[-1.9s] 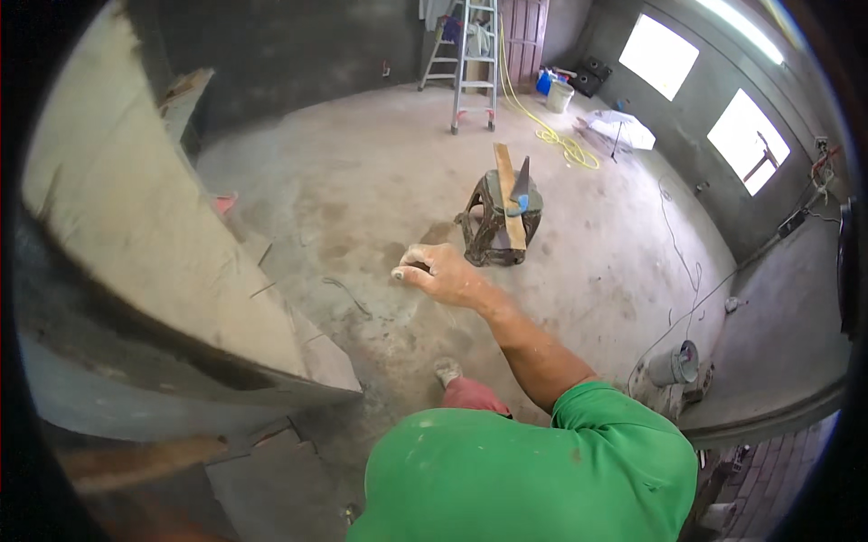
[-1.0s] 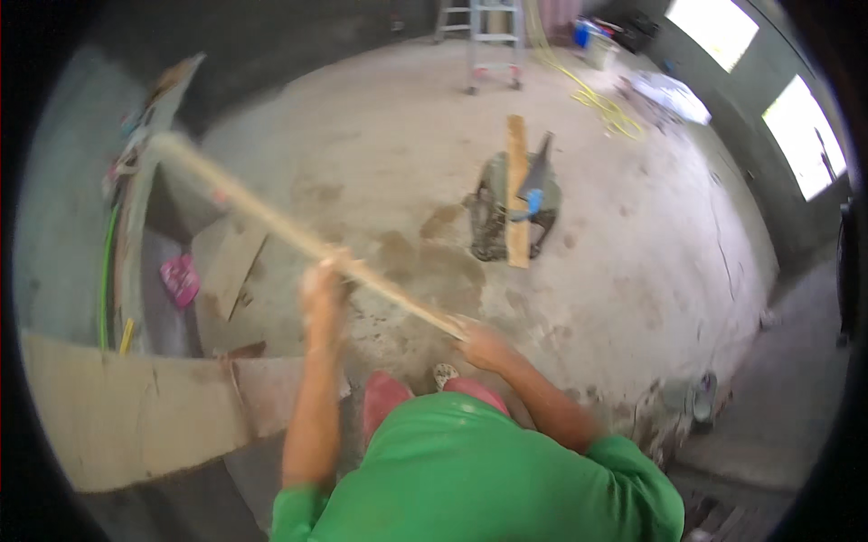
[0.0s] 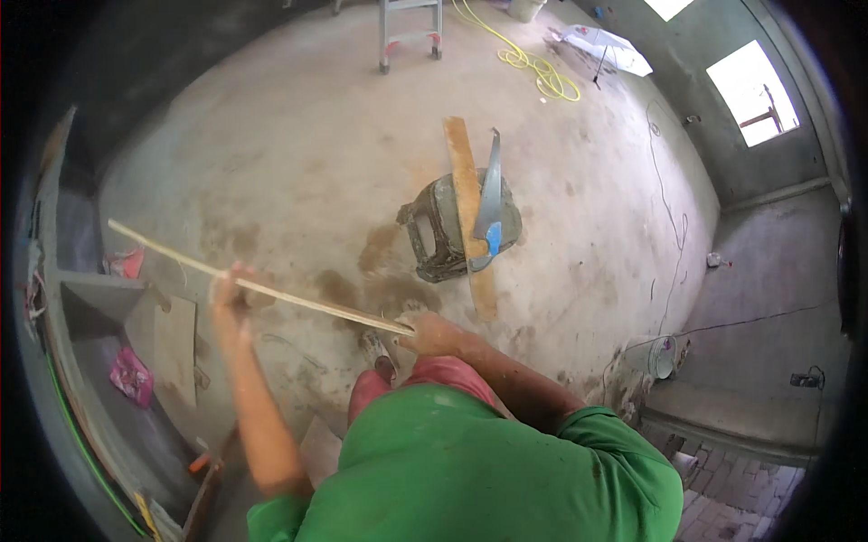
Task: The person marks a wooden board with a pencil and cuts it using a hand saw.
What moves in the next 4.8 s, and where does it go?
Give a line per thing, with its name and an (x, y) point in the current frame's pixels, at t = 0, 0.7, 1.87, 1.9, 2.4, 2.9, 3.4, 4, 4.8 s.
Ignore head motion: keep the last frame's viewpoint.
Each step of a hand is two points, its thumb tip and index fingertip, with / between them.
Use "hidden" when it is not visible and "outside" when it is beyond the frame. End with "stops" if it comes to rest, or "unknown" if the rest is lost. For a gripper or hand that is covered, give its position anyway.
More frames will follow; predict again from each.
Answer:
narrow pale wooden strip: (258, 287) (358, 215) (384, 184) (381, 179) (356, 203) (208, 285) (214, 325) (235, 332) (176, 327)
hand saw with blue handle: (490, 210) (490, 210) (490, 210) (490, 210) (490, 210) (486, 207) (519, 204) (500, 193) (490, 188)
left hand: (228, 274)/(232, 266) (310, 203)/(314, 206) (340, 228)/(339, 233) (326, 223)/(326, 229) (336, 181)/(326, 194) (217, 267)/(199, 266) (226, 308)/(201, 301) (245, 323)/(227, 314) (200, 337)/(191, 338)
right hand: (399, 340)/(400, 326) (465, 303)/(470, 311) (441, 274)/(444, 296) (444, 272)/(446, 294) (428, 278)/(425, 276) (479, 257)/(489, 261) (522, 251)/(524, 252) (508, 244)/(521, 251) (479, 279)/(483, 286)

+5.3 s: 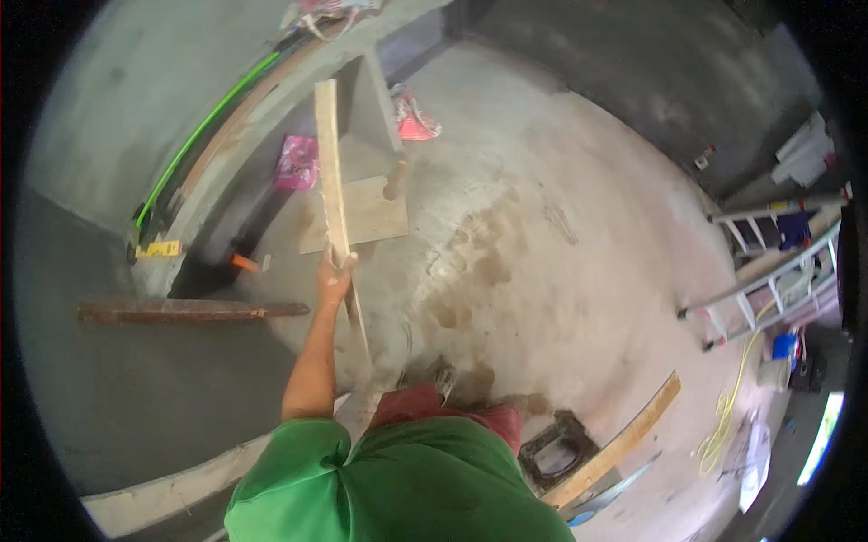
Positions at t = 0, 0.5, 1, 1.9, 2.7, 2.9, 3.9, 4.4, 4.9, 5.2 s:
narrow pale wooden strip: (339, 244) (254, 197) (180, 169) (227, 82) (257, 72) stops
wide tan wooden board: (613, 455) (571, 226) (439, 112) (341, 60) (338, 54) (336, 55) (327, 72) (331, 64) (355, 34) (350, 36)
left hand: (353, 256)/(329, 242) (276, 170)/(251, 172) (212, 123)/(199, 122) (240, 36)/(231, 22) (351, 55)/(331, 45) (350, 54)/(324, 49) (297, 89)/(292, 107) (319, 62)/(322, 72) (294, 48)/(293, 54) (295, 44)/(296, 51)
right hand: (563, 486)/(557, 494) (601, 303)/(598, 324) (550, 146)/(562, 158) (399, 24)/(410, 26) (396, 4)/(391, 6) (400, 7)/(394, 7) (413, 3)/(411, 2) (404, 15)/(400, 11) outside outside

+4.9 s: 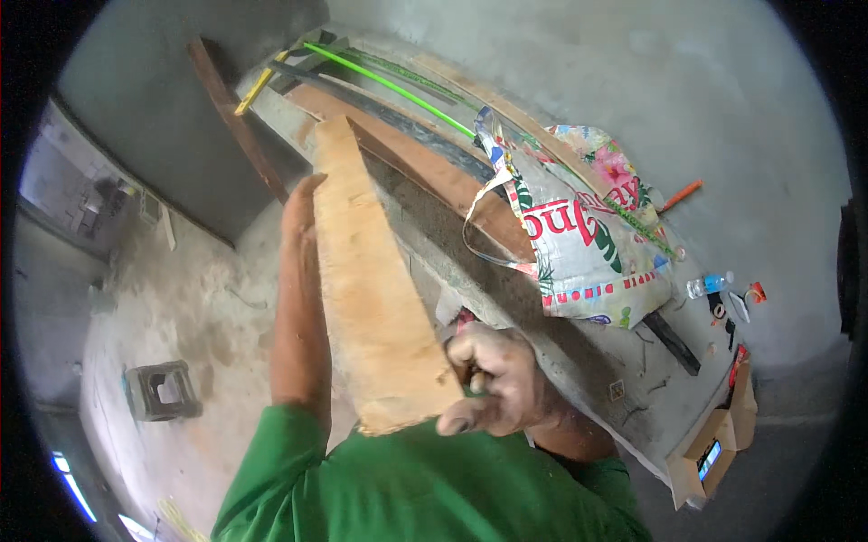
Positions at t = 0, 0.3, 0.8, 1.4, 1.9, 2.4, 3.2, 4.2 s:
wide tan wooden board: (366, 278) (341, 271) (423, 250) (419, 231) (392, 212) (380, 204) (388, 210) (389, 209)
yellow pencil: (473, 377) (516, 403) (577, 337) (501, 260) (360, 120) (339, 116) (324, 116) (327, 117)
left hand: (324, 176)/(338, 176) (307, 179)/(320, 181) (388, 233)/(394, 234) (391, 231)/(392, 244) (330, 167)/(320, 180) (340, 161)/(337, 163) (342, 167)/(332, 173) (341, 165)/(331, 169)
right hand: (438, 450)/(463, 377) (414, 450)/(440, 379) (564, 341)/(556, 337) (523, 265)/(521, 249) (372, 142)/(372, 147) (342, 134)/(344, 135) (332, 138)/(335, 139) (335, 144)/(340, 143)

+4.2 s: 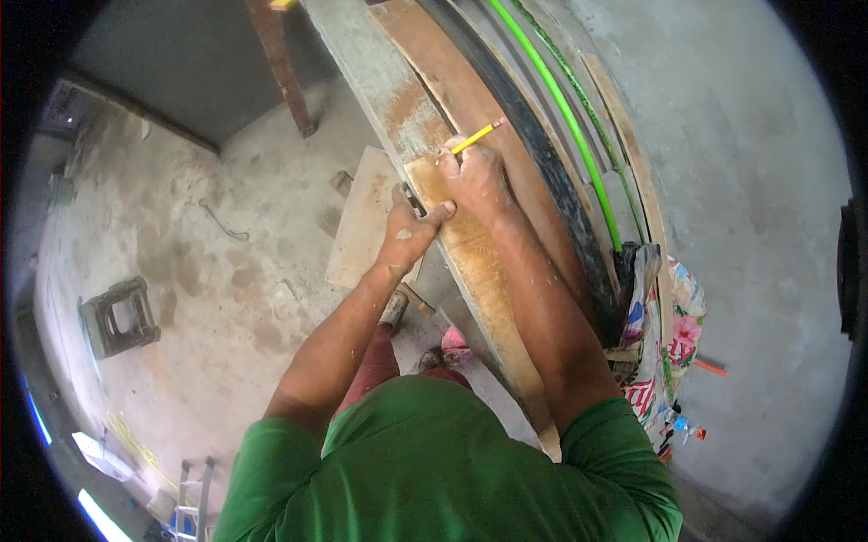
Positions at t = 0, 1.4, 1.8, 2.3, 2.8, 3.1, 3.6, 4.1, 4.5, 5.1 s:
wide tan wooden board: (483, 278) (498, 340) (513, 362) (516, 363) (521, 358) (529, 370) (530, 376) (530, 377) (535, 383) (533, 389)
yellow pencil: (473, 138) (604, 456) (582, 446) (574, 442) (580, 441) (581, 452) (577, 446) (575, 442) (580, 439) (656, 387)
left hand: (450, 205)/(420, 185) (458, 335)/(428, 307) (531, 394)/(508, 378) (526, 397)/(514, 389) (527, 395)/(511, 383) (531, 396)/(518, 385) (533, 396)/(518, 382) (530, 393)/(512, 378) (532, 398)/(518, 382) (526, 386)/(511, 388)
right hand: (446, 154)/(450, 151) (587, 460)/(583, 453) (567, 450)/(566, 444) (560, 446)/(561, 438) (566, 443)/(566, 435) (567, 451)/(567, 445) (563, 448)/(564, 441) (560, 446)/(563, 438) (566, 447)/(566, 442) (644, 391)/(641, 382)

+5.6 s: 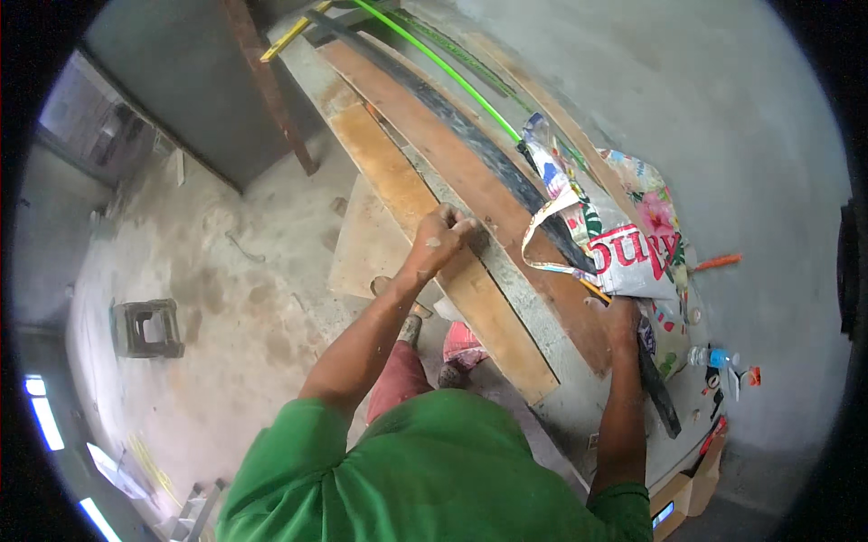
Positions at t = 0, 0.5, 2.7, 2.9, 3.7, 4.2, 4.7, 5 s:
wide tan wooden board: (445, 251) (445, 251) (445, 251) (445, 251) (445, 251) (431, 265) (415, 259) (426, 265)
yellow pencil: (595, 290) (567, 323) (569, 421) (550, 423) (562, 422) (548, 407) (531, 392) (546, 387)
long black straightedge bar: (522, 190) (489, 216) (486, 299) (480, 313) (491, 309) (533, 349) (535, 377) (544, 362)
floral printed tote bag: (621, 237) (614, 289) stops
left hand: (470, 219)/(460, 227) (471, 168)/(471, 173) (464, 229)/(424, 199) (443, 225)/(404, 197) (459, 220)/(408, 197) (391, 216)/(392, 210) (374, 196)/(373, 202) (381, 204)/(383, 210)
right hand: (593, 303)/(611, 279) (572, 340)/(594, 317) (569, 431)/(585, 412) (550, 432)/(565, 413) (562, 429)/(578, 407) (550, 421)/(568, 400) (529, 413)/(549, 391) (546, 407)/(566, 381)

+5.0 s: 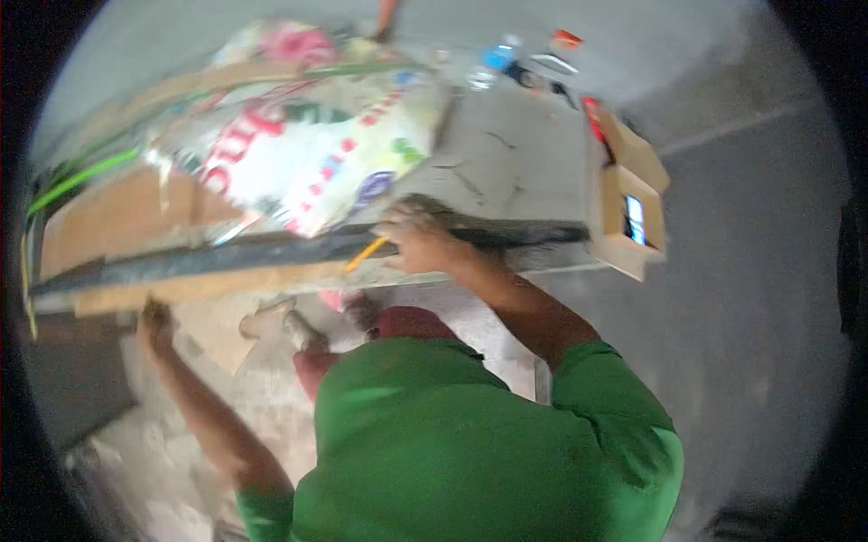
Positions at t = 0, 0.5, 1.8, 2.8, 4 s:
yellow pencil: (366, 253) (397, 245) (412, 248) (403, 231) (410, 239)
long black straightedge bar: (305, 249) (229, 251) (234, 247) (281, 234) (275, 237)
floral printed tote bag: (298, 135) (298, 135) (298, 135) (298, 135) (307, 119)
left hand: (149, 293)/(155, 294) (144, 274)/(137, 298) (162, 240)/(137, 253) (146, 251)/(126, 261) (199, 175)/(195, 180)
right hand: (388, 265)/(376, 229) (406, 252)/(401, 219) (421, 254)/(415, 222) (423, 240)/(415, 209) (424, 248)/(416, 218)

